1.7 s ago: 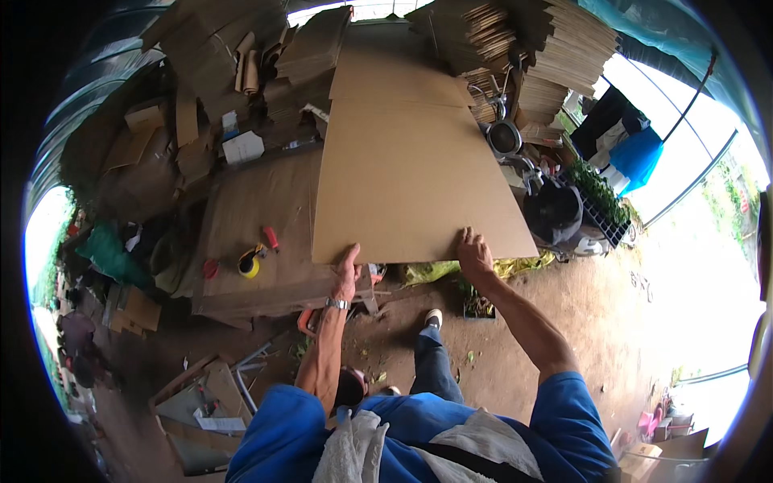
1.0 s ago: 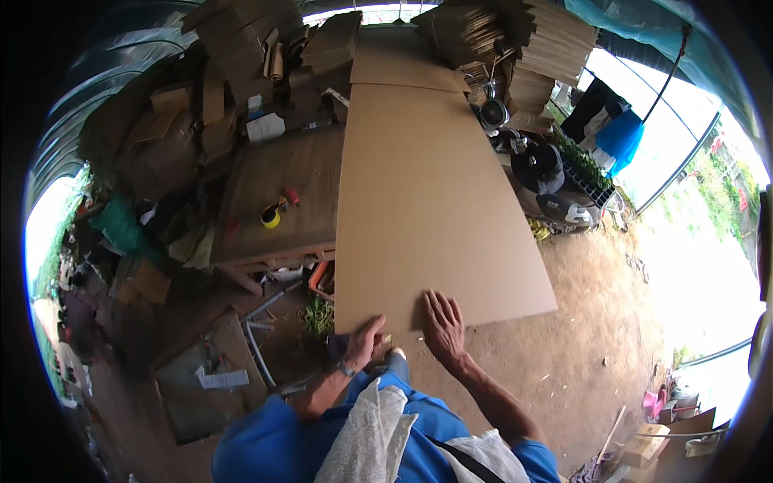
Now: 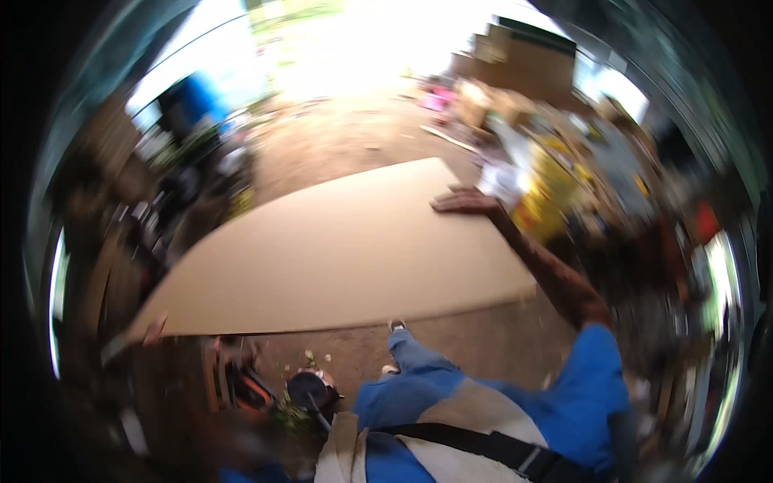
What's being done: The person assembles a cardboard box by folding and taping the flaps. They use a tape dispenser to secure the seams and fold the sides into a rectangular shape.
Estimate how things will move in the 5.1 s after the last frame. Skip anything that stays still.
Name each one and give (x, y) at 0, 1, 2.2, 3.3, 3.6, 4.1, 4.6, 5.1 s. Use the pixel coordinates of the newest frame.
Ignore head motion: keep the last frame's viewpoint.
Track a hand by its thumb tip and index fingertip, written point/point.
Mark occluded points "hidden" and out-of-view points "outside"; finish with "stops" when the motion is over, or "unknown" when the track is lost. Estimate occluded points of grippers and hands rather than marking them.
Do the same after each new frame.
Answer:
large creased cardboard sheet: (338, 254) (557, 238) (618, 309) (620, 140) (623, 151) (635, 161) (630, 146) (633, 136)
small creased cardboard piece: hidden (677, 209) (677, 209) (677, 209) (677, 209) (677, 209) (677, 209) (681, 190)
left hand: (186, 308)/(178, 296) (594, 226)/(589, 217) (641, 250)/(639, 248) (684, 89)/(680, 79) (684, 153)/(688, 141) (658, 159)/(659, 153) (678, 142)/(675, 139) (678, 134)/(674, 131)
right hand: (456, 224)/(442, 210) (709, 364)/(709, 357) (709, 289)/(708, 288) (671, 198)/(664, 193) (693, 185)/(687, 182) (697, 181)/(692, 179) (661, 224)/(656, 230) (684, 208)/(682, 210)

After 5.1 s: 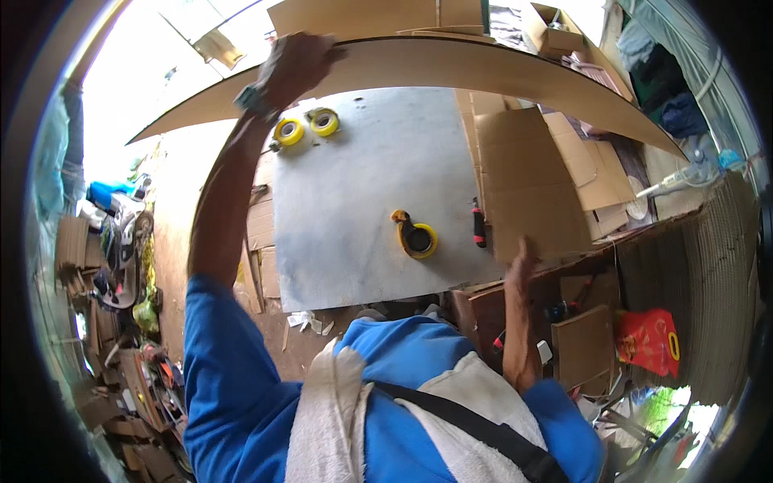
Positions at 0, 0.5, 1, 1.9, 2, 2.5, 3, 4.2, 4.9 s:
large creased cardboard sheet: (417, 63) (444, 162) (440, 172) (440, 172) (440, 172) (435, 177) (404, 170) (398, 138) (400, 156)
small creased cardboard piece: (529, 184) (533, 331) (445, 300) (246, 217) (253, 218) (253, 211) stops
yellow handheld tape dispenser: (415, 237) (415, 237) hidden hidden hidden hidden hidden (489, 222) (489, 233)
left hand: (346, 53)/(335, 52) (411, 237)/(414, 226) (319, 266)/(281, 229) (230, 244)/(235, 245) (236, 241)/(240, 243) (256, 247)/(255, 248) (259, 238)/(266, 243) (226, 188)/(236, 175) (226, 211)/(220, 184)
right hand: (525, 238)/(530, 234) (507, 394)/(520, 390) (474, 443)/(490, 425) (390, 276)/(392, 285) (378, 271)/(383, 280) (360, 262)/(365, 266) (396, 262)/(407, 243) (480, 230)/(492, 231) (470, 231)/(480, 233)

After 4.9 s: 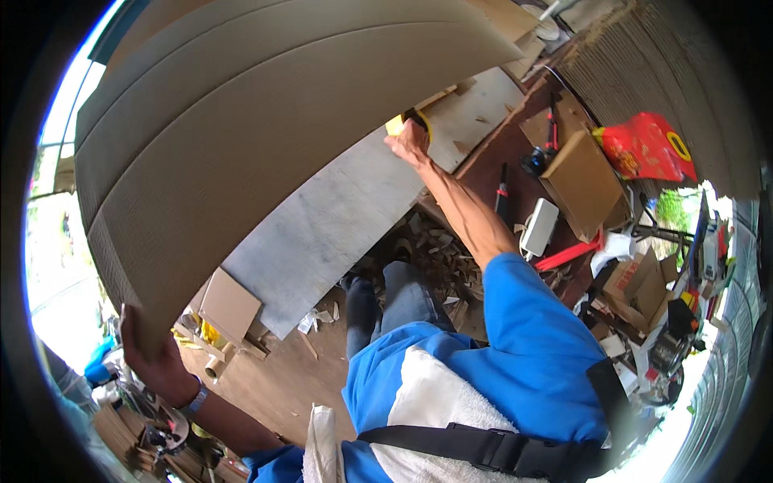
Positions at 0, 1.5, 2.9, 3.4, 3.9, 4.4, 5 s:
large creased cardboard sheet: (266, 121) (334, 128) (281, 157) stops
small creased cardboard piece: (228, 304) (228, 304) (205, 281) (217, 364) (229, 288) (243, 275) (239, 272)
yellow handheld tape dispenser: (408, 127) (520, 203) stops
left hand: (150, 325)/(128, 306) (330, 286)/(341, 290) (223, 318)/(226, 327) (168, 351)/(168, 356) (231, 287)/(212, 288) (238, 298)/(239, 309) (233, 290)/(236, 301)
right hand: (389, 137)/(401, 133) (392, 234)/(404, 235) (325, 253)/(318, 214) (330, 254)/(315, 223) stops

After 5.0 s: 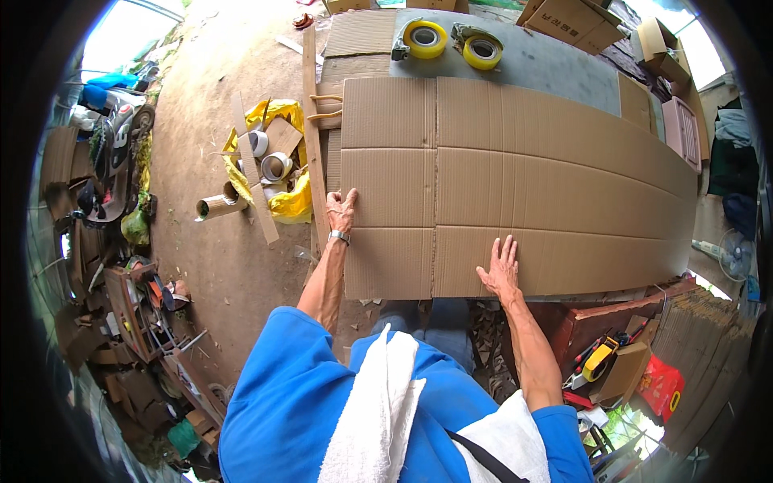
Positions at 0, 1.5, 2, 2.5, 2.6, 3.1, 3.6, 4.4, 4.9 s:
yellow handheld tape dispenser: (599, 357) (599, 357) (599, 357) (594, 353) (599, 354) (557, 280) (496, 212) (496, 209) (464, 188)
left hand: (355, 190)/(343, 199) (434, 259)/(438, 231) (428, 263)/(430, 232) (436, 257)/(433, 230) (438, 256)/(435, 232) (450, 259)/(446, 241) (454, 257)/(448, 244) (472, 206)/(477, 205) (404, 177)/(410, 180)

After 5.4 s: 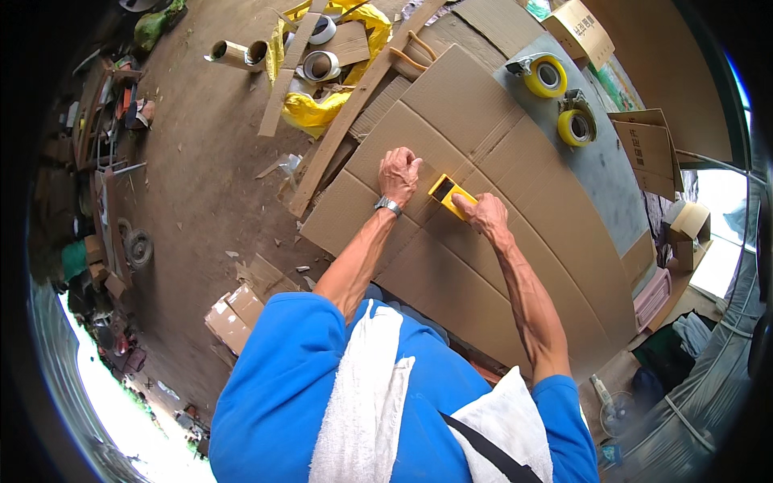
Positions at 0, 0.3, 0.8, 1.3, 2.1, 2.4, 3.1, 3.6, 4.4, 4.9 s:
yellow handheld tape dispenser: (454, 197) (456, 200) (455, 200) (488, 232) (500, 226) (496, 222) (490, 265) (443, 330) (552, 178) (543, 159)
left hand: (419, 159)/(409, 160) (425, 193)/(438, 175) (441, 210)/(432, 171) (444, 213)/(436, 176) (454, 226)/(460, 197) (454, 222)/(464, 199) (454, 229)/(441, 202) (427, 305)/(430, 307) (498, 103)/(492, 105) (489, 97)/(486, 78)
right hand: (457, 197)/(474, 215) (456, 198)/(474, 216) (454, 204)/(472, 217) (492, 237)/(502, 246) (460, 203)/(467, 200) (497, 218)/(506, 231) (489, 283)/(500, 282) (448, 348)/(455, 335) (559, 182)/(559, 195) (549, 155)/(550, 169)

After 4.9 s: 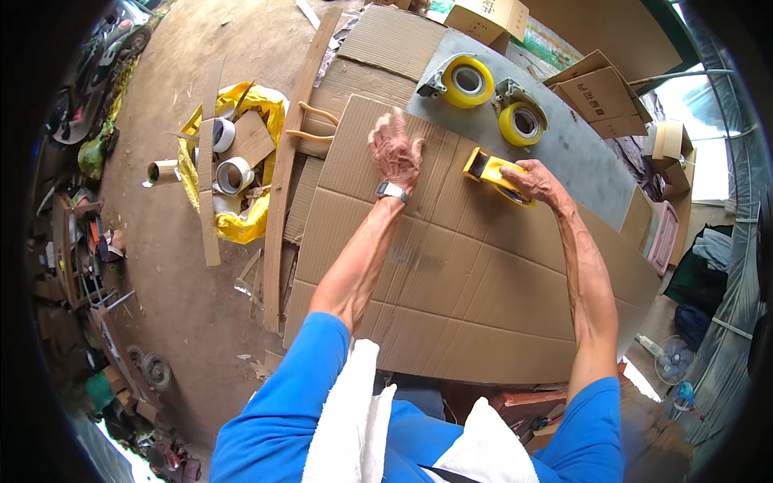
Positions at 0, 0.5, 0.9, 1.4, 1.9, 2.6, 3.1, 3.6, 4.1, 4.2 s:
yellow handheld tape dispenser: (498, 176) (497, 177) (517, 183) (526, 181) (474, 304) (433, 374) (415, 346) (427, 355) (411, 344) (411, 341)
left hand: (414, 134)/(402, 115) (461, 181)/(461, 145) (466, 186)/(463, 145) (444, 186)/(434, 139) (429, 276)/(428, 263) (356, 343)/(360, 346) (353, 324)/(332, 311) (389, 341)/(364, 317) (387, 347)/(373, 318) (387, 348)/(372, 319)
right hand: (503, 170)/(510, 183) (501, 172)/(510, 184) (510, 177)/(529, 184) (483, 181)/(491, 175) (482, 321)/(488, 321) (442, 385)/(453, 381) (419, 351)/(437, 349) (433, 361)/(450, 359) (413, 339)/(422, 338) (412, 337)/(421, 332)

